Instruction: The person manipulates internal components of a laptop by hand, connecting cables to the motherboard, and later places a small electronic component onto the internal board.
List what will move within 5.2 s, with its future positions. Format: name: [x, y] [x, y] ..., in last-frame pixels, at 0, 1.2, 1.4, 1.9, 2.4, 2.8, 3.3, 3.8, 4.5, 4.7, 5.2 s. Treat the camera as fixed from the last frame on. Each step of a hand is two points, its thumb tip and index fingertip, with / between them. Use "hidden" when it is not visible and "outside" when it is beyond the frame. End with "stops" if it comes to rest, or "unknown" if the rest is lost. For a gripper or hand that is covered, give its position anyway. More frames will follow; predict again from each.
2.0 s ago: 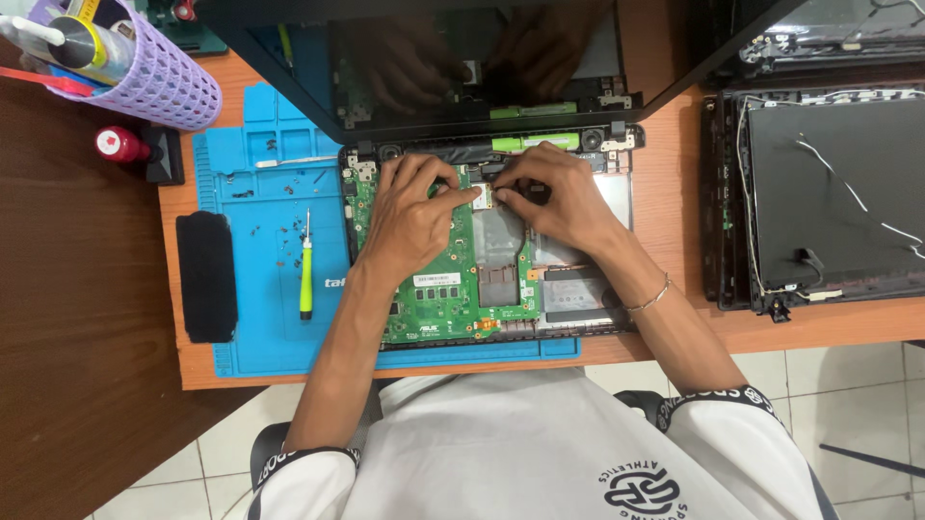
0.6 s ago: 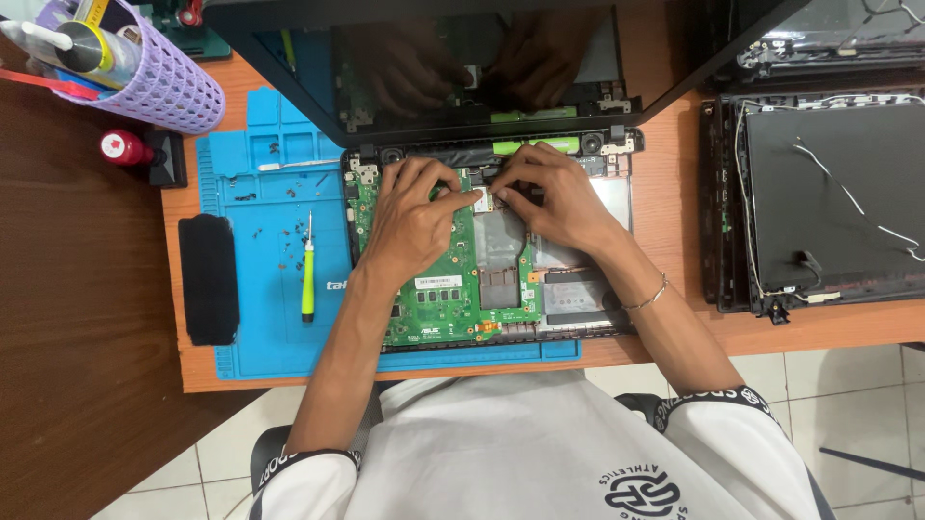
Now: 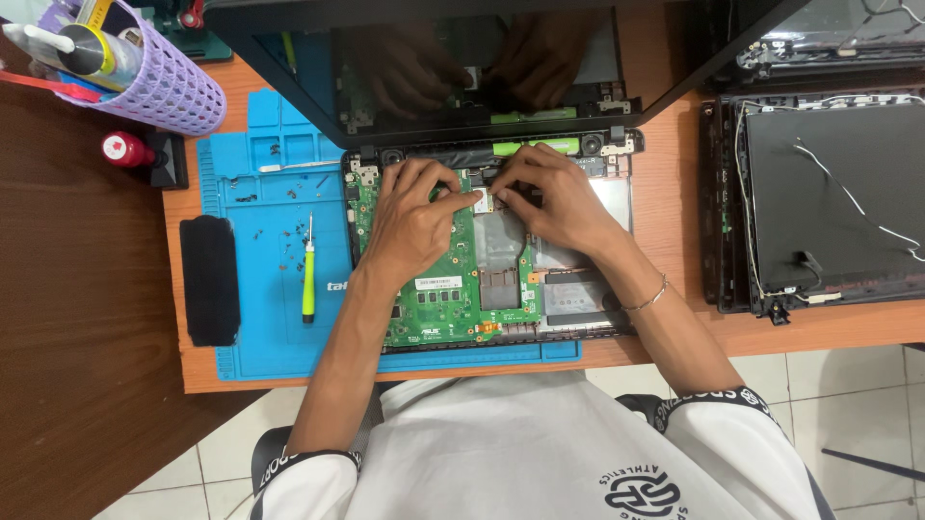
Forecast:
right hand: [502, 198]/[498, 192] [512, 232]/[507, 211] [516, 230]/[506, 212] [522, 209]/[504, 190] [504, 210]/[502, 190] stops

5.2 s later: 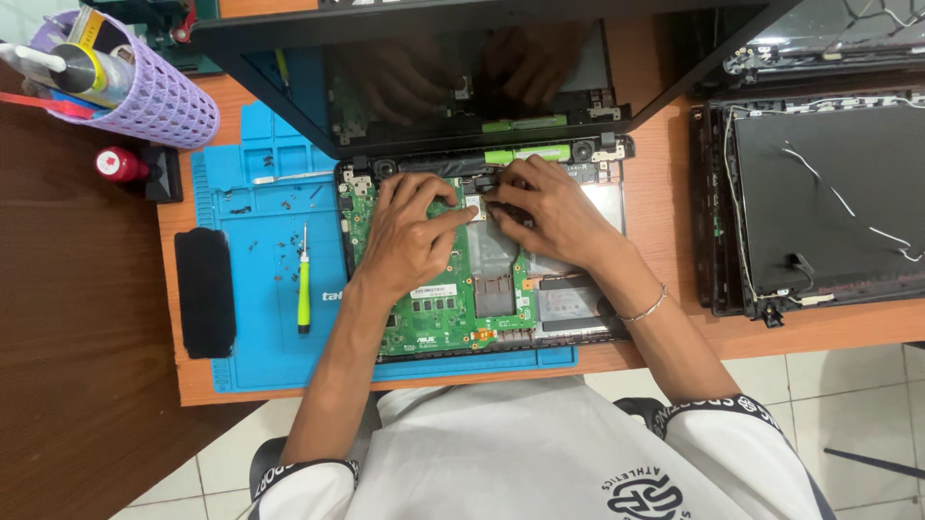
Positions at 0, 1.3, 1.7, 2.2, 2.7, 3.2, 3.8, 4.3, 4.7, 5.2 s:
left hand: [446, 228]/[472, 215] [451, 230]/[474, 221] [450, 228]/[472, 221] [447, 228]/[470, 211] [449, 227]/[472, 210] [445, 220]/[472, 209] [441, 215]/[463, 196] stops

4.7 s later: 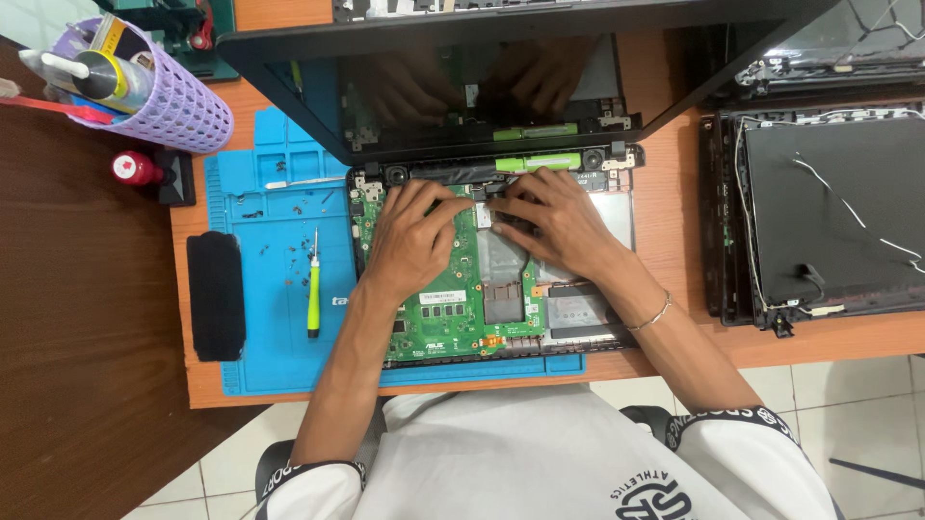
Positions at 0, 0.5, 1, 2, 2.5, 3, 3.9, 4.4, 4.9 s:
thin black antenna cable: [493, 212] [493, 213] [498, 223] [512, 224] [505, 223] [507, 229] stops
left hand: [444, 221]/[466, 205] [449, 224]/[469, 208] [452, 231]/[478, 219] [462, 242]/[488, 217] [461, 244]/[485, 219] [465, 257]/[479, 223] [464, 254]/[456, 251] [449, 252]/[445, 251] [431, 251]/[434, 245]
right hand: [496, 230]/[492, 207] [497, 232]/[495, 208] [504, 240]/[498, 207] [530, 238]/[531, 209] [526, 237]/[525, 209] [530, 235]/[526, 210] [543, 232]/[546, 226] stops

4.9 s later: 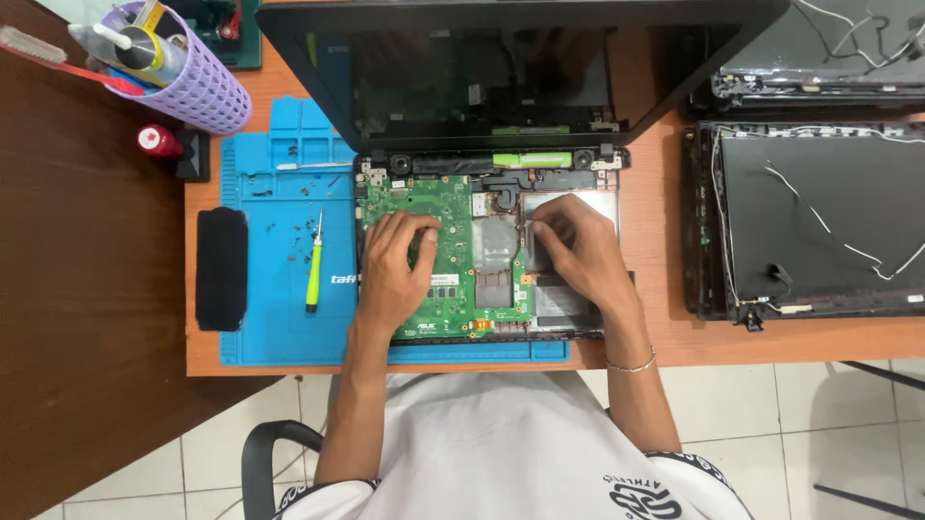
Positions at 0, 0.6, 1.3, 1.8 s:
left hand: [431, 234]/[434, 229] [436, 210]/[435, 212] [419, 147]/[406, 162] outside/[342, 4]
right hand: [537, 227]/[538, 218] [528, 208]/[529, 200] [545, 130]/[548, 145] outside

